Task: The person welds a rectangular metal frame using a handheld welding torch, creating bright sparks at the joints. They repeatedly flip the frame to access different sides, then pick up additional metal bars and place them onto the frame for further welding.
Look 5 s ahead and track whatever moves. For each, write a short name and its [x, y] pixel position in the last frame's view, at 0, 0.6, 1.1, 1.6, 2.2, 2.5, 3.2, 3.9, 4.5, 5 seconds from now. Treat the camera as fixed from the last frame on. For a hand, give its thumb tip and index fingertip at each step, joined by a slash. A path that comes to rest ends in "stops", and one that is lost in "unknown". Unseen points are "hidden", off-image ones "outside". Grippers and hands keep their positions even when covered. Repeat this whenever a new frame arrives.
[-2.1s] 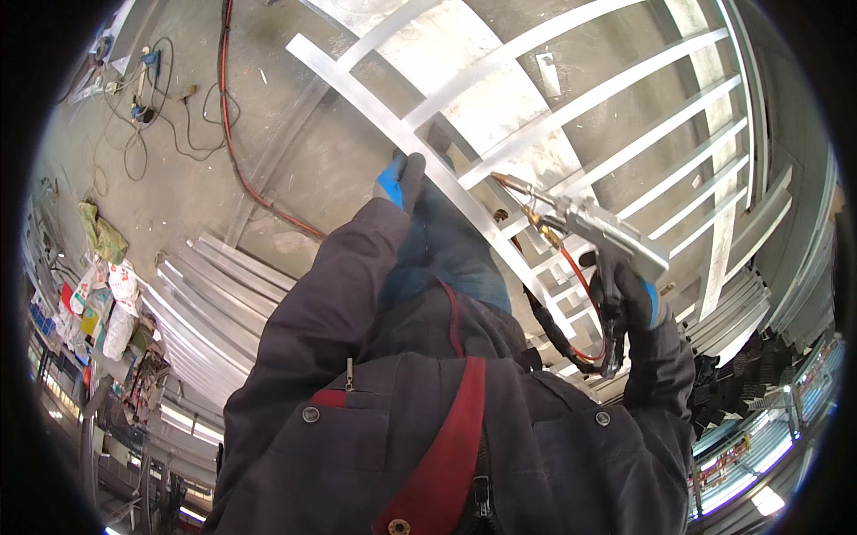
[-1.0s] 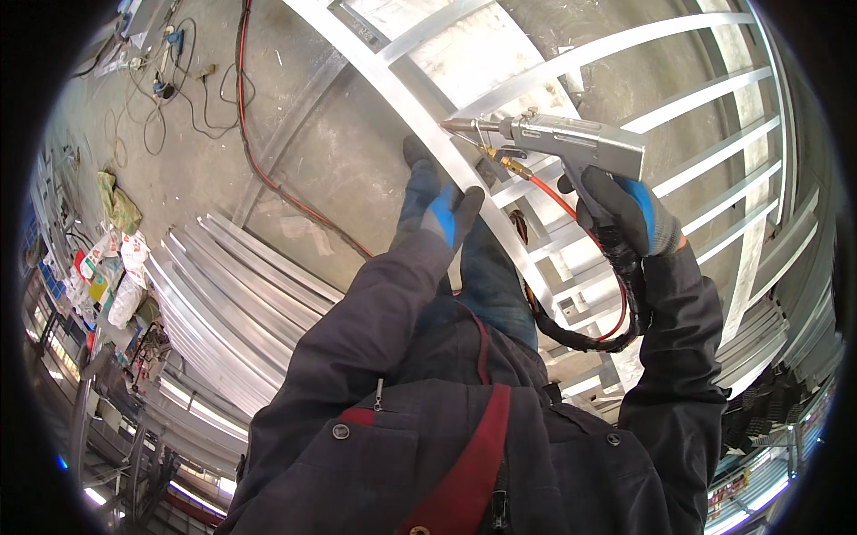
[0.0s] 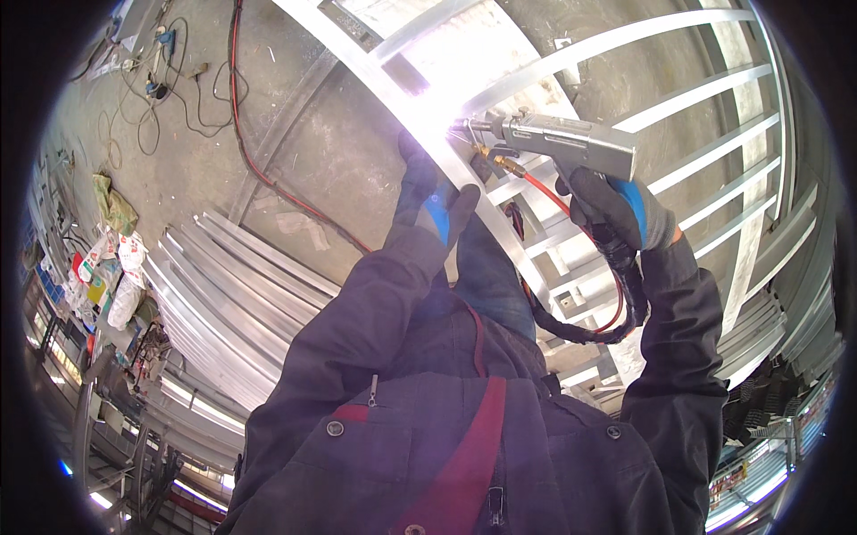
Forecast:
handheld welding torch: [562, 140] [567, 150] [598, 181] [646, 357] [621, 242] [601, 221] [597, 218] [597, 219] [597, 223] [638, 281]
rectangular metal frame with crossbars: [640, 119] [641, 119] [637, 119] [605, 117] [616, 110] [633, 111] [629, 116] [626, 110] [626, 108] [608, 106]
left hand: [474, 194]/[470, 190] [473, 189]/[467, 185] [471, 189]/[465, 176] [457, 176]/[456, 173] [470, 204]/[472, 197] [498, 232]/[493, 225] [504, 232]/[498, 228] [497, 230]/[491, 225] [494, 229]/[489, 221] [485, 211]/[487, 212]
right hand: [576, 193]/[567, 190] [579, 186]/[573, 197] [614, 214]/[588, 223] [638, 385]/[624, 365] [630, 274]/[610, 270] [608, 251]/[593, 249] [603, 252]/[592, 252] [601, 252]/[593, 253] [600, 256]/[589, 246] [641, 306]/[618, 297]

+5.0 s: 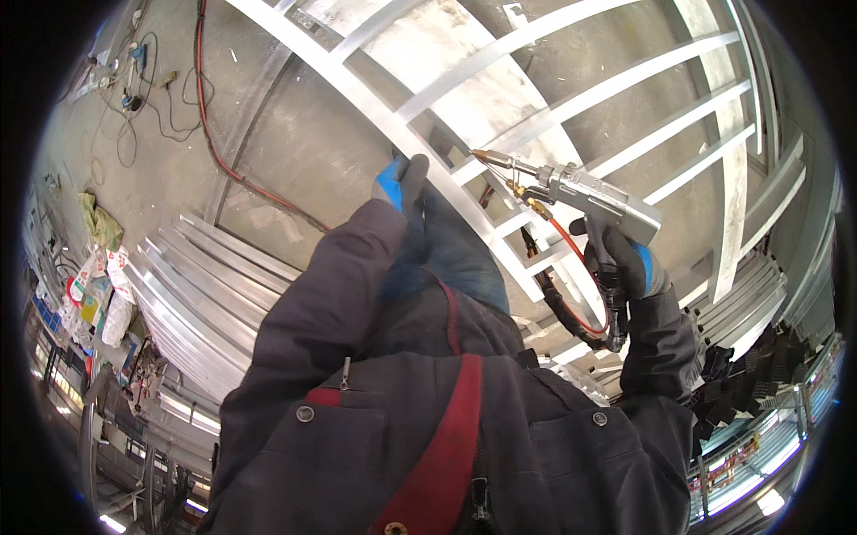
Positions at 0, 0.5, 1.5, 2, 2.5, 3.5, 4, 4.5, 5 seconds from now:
handheld welding torch: [596, 198] [571, 208] [562, 189] [562, 190] [562, 191] [563, 198] [597, 243] [590, 250] [585, 247]
rectangular metal frame with crossbars: [536, 32] [534, 44] [537, 81] [537, 86] [538, 89] [535, 87] [523, 103] [528, 113] [521, 113]
left hand: [420, 156]/[427, 160] [470, 235]/[474, 217] [481, 218]/[476, 206] [486, 218]/[483, 212] [486, 219]/[485, 213] [477, 217]/[476, 210] [473, 210]/[469, 206] [456, 188]/[456, 198] [457, 189]/[456, 201]
right hand: [604, 225]/[578, 224] [575, 239]/[565, 235] [573, 214]/[559, 222] [572, 218]/[561, 222] [571, 219]/[560, 228] [572, 239]/[566, 236] [602, 267]/[587, 262] [594, 276]/[584, 274] [589, 272]/[579, 270]

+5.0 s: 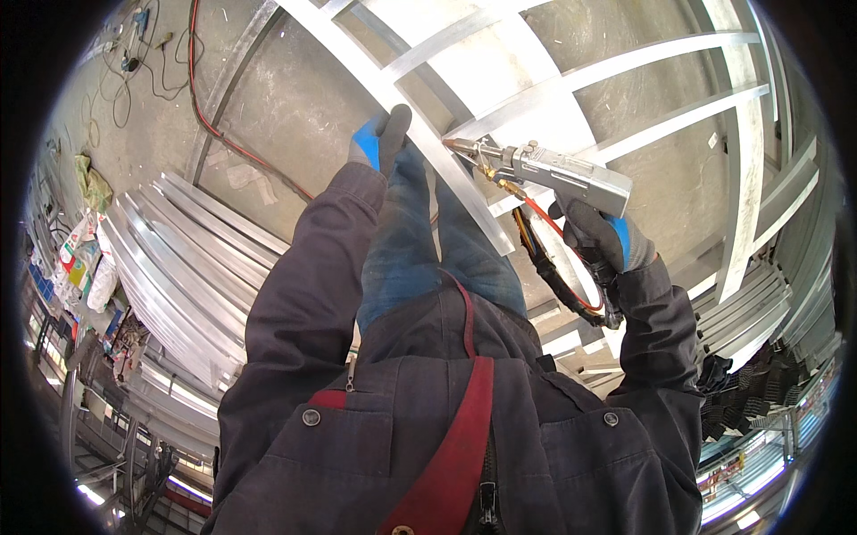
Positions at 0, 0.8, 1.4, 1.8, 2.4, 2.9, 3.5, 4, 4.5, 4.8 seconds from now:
handheld welding torch: [565, 174] [565, 174] [570, 183] [592, 222] [595, 256] [593, 254] [592, 253] [594, 258] [656, 291] [687, 248]
rectangular metal frame with crossbars: [482, 24] [484, 26] [480, 27] [470, 30] [481, 55] [481, 57] [483, 59] [486, 57] [463, 5] outside
left hand: [403, 106]/[406, 126] [398, 106]/[406, 124] [401, 108]/[399, 134] [401, 106]/[402, 115] [391, 98]/[391, 107] [391, 101]/[390, 109] [390, 97]/[396, 107] [387, 96]/[393, 109] [371, 95]/[388, 104] [361, 96]/[374, 101]
right hand: [570, 206]/[558, 208] [566, 220]/[558, 211] [572, 218]/[564, 221] [590, 249]/[577, 237] [589, 279]/[580, 274] [587, 276]/[579, 277] [584, 276]/[574, 271] [586, 282]/[577, 273] [643, 307]/[617, 297] [667, 249]/[650, 244]

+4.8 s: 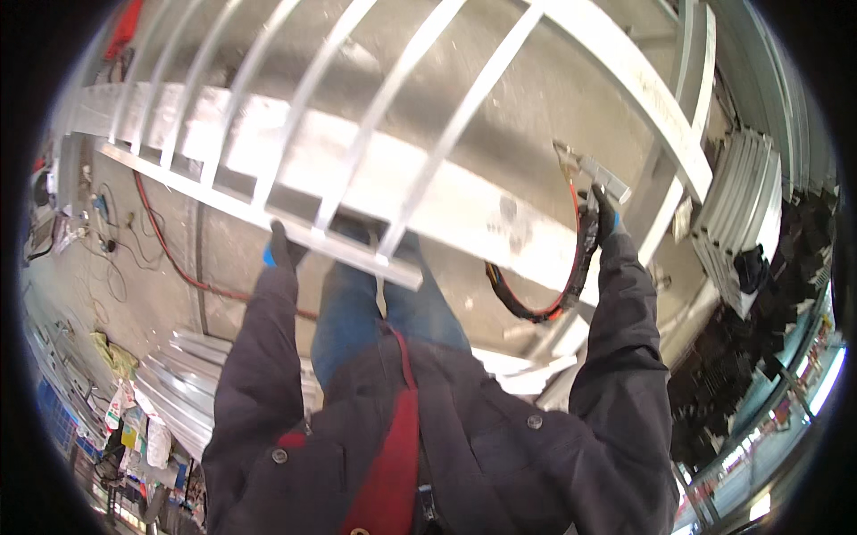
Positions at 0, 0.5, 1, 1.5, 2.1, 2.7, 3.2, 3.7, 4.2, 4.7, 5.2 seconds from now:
handheld welding torch: [599, 175] [550, 166] [538, 186] stops
rectangular metal frame with crossbars: [274, 53] outside [265, 26] [281, 24] hidden hidden hidden outside outside [307, 11] [295, 9]
left hand: [272, 220]/[289, 217] [287, 207]/[292, 207] [307, 209]/[316, 208] [296, 216]/[307, 204] [166, 232]/[171, 225] [207, 388]/[189, 359] [150, 342]/[173, 266] [115, 249]/[148, 223] [112, 187]/[143, 171] [156, 142]/[175, 145] [200, 168]/[221, 165]
right hand: [595, 189]/[580, 197] [549, 189]/[550, 196] [489, 76]/[489, 49] outside outside unknown

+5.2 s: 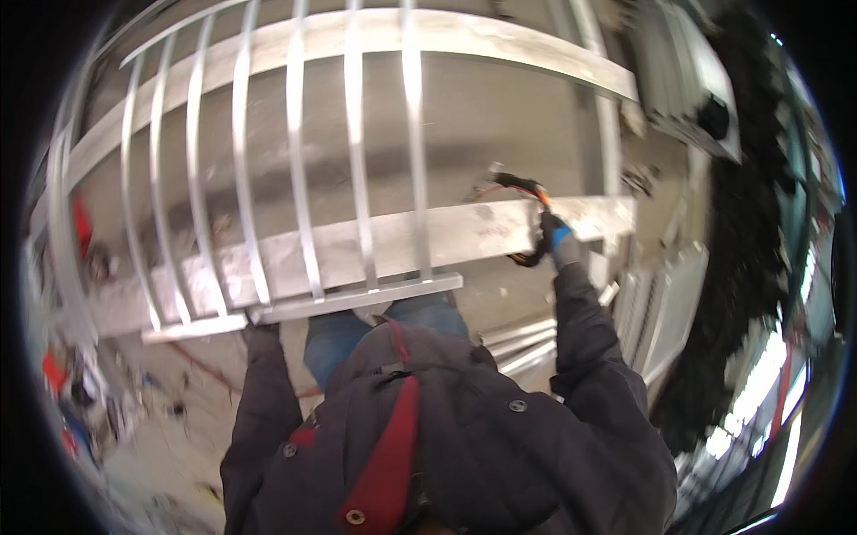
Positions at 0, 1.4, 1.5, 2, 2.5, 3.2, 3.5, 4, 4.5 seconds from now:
handheld welding torch: [501, 175] [488, 223] [436, 260] [320, 311] [286, 258] [175, 263] [187, 262] stops
rectangular metal frame with crossbars: [241, 158] [226, 171] [226, 171] [226, 171] [226, 171] [212, 164] [216, 160] stops
left hand: [238, 310]/[252, 299] [460, 331]/[454, 304] [455, 361]/[456, 335] [339, 408]/[343, 387] [264, 384]/[260, 368] [219, 314]/[225, 307] [223, 314]/[233, 307] stops
right hand: [540, 216]/[538, 218] [540, 329]/[514, 315] [500, 357]/[472, 342] [339, 425]/[309, 403] [257, 330]/[253, 326] [138, 314]/[153, 311] [151, 306]/[163, 305] stops

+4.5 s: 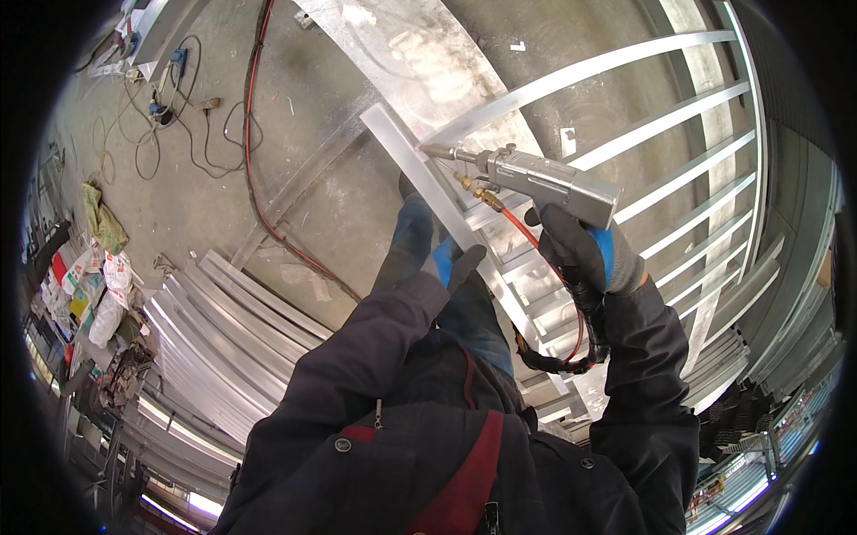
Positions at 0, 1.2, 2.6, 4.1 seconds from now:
handheld welding torch: [549, 183] [543, 179] [595, 251] [573, 243]
left hand: [481, 250]/[476, 237] [481, 250]/[473, 238] [487, 256]/[477, 245] [491, 262]/[482, 260]
right hand: [547, 215]/[535, 213] [541, 207]/[532, 219] [589, 279]/[575, 278] [572, 272]/[568, 274]

